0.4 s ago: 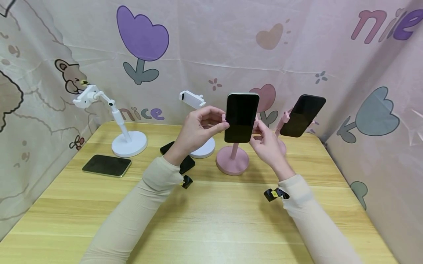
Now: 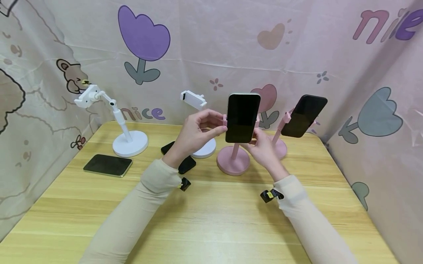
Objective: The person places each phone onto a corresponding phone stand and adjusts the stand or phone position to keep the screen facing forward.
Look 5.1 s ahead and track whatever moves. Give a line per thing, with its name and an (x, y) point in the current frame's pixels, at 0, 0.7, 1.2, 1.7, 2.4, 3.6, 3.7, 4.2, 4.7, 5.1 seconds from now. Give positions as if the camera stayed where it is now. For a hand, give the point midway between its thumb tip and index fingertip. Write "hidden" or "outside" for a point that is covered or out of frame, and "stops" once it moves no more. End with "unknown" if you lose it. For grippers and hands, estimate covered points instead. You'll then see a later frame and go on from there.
pink phone stand: (235, 150) (236, 151) (236, 148) (237, 141) (241, 134) stops
phone with pale green edge: (243, 118) (242, 117) (244, 115) (247, 108) (251, 101) stops
left hand: (221, 125) (216, 142) (212, 152) (212, 154) (212, 156) (211, 157) (211, 157) (203, 151) (189, 146) (177, 145)
right hand: (238, 136) (234, 136) (235, 133) (238, 127) (244, 123) (244, 122) (245, 123) (236, 128) (221, 133) (208, 129)

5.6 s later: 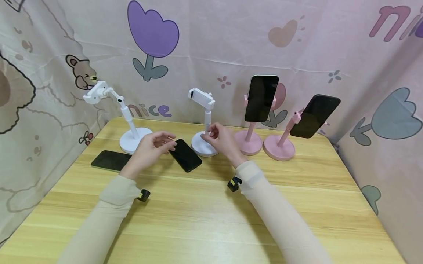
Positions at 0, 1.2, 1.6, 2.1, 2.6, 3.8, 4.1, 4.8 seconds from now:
black phone: (185, 155) (181, 155) (180, 158) (182, 164) (188, 170) (217, 178) (224, 179) (236, 181)
left hand: (170, 140) (162, 136) (163, 136) (167, 137) (169, 138) (190, 127) (195, 122) (202, 115)
right hand: (200, 134) (174, 155) (175, 158) (174, 164) (179, 170) (205, 178) (211, 180) (219, 183)

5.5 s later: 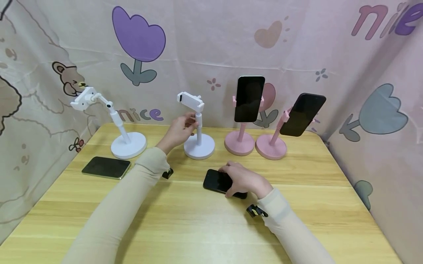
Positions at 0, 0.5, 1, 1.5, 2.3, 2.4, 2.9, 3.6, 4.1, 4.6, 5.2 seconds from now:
black phone: (225, 184) (228, 184) (231, 184) (233, 183) (233, 183) (233, 183) (232, 183) (230, 169) (230, 161) (232, 155) (232, 141)
white phone stand: (199, 125) (198, 130) (194, 134) (192, 137) stops
left hand: (194, 119) (193, 125) (189, 129) (188, 133) (188, 135) (188, 135) (184, 136) (179, 132) (176, 125) (174, 116) (176, 116)
right hand: (218, 185) (220, 185) (224, 185) (225, 184) (224, 184) (224, 183) (223, 183) (221, 163) (223, 154) (229, 144) (232, 129)

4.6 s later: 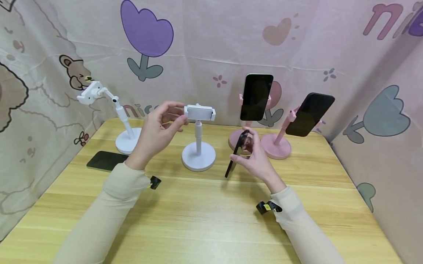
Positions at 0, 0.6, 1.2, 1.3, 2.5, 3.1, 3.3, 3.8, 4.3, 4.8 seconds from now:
black phone: (237, 153) (238, 139) (238, 119) (237, 115) (225, 84) (220, 86) (216, 89) (214, 89) (213, 90) (210, 91)
right hand: (234, 142) (239, 128) (240, 105) (239, 102) (223, 70) (216, 72) (210, 73) (206, 73) (205, 73) (201, 74)

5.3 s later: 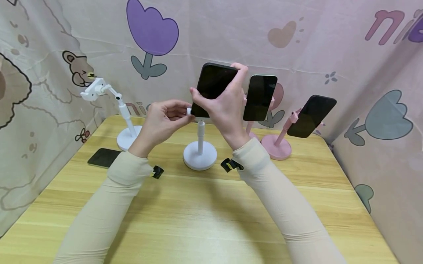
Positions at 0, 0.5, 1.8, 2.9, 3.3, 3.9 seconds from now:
black phone: (214, 91) (212, 93) (209, 103) (207, 108) stops
right hand: (206, 75) (204, 77) (199, 89) (207, 93) (210, 94) (195, 132)

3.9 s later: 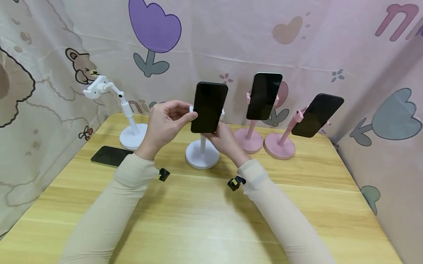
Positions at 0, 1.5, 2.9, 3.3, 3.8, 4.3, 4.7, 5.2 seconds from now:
black phone: (209, 108) (210, 98) (210, 91) stops
white phone stand: (203, 137) (205, 131) (206, 124) stops
left hand: (189, 112) (188, 106) (179, 118) (170, 119) (155, 120) (135, 119) (121, 116) (112, 109)
right hand: (198, 130) (201, 123) (201, 117) (203, 116) (198, 127) (185, 129) (175, 131) (160, 132)

